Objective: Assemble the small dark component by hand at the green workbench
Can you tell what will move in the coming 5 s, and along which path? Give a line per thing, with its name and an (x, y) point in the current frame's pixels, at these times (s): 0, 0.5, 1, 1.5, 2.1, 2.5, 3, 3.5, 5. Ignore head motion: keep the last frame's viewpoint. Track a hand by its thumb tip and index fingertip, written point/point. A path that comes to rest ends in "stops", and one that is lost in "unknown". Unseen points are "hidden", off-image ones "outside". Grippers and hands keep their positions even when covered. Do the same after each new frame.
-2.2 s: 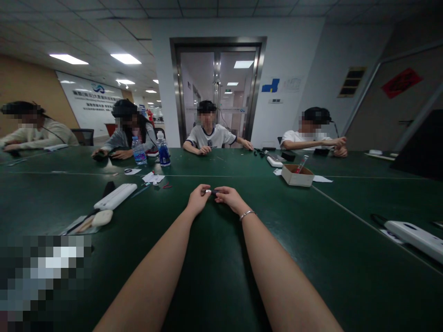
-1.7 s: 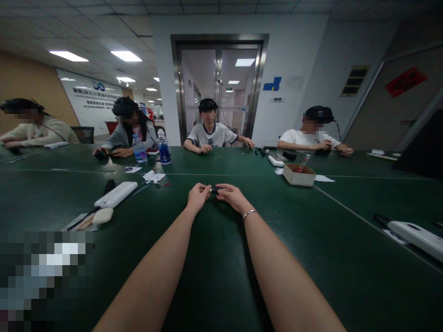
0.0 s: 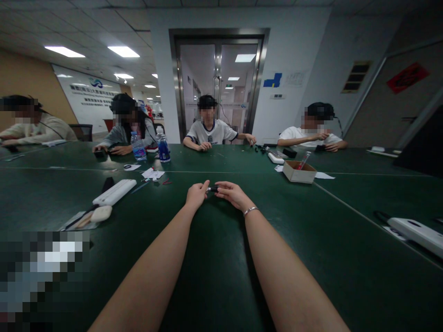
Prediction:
left hand: (209, 181)/(207, 194) (208, 181)/(207, 196) (211, 183)/(208, 189) (209, 183)/(208, 182) (208, 184)/(210, 184) (209, 184)/(211, 184) stops

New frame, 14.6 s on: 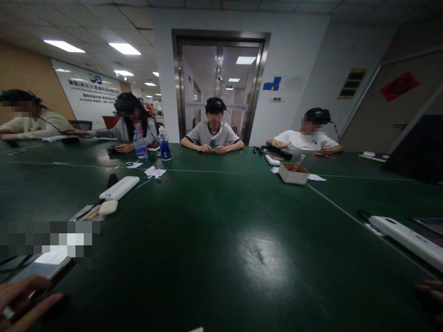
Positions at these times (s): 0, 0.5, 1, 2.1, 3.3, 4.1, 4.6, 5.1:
small dark component with metal tip: hidden (175, 220) (216, 191) stops

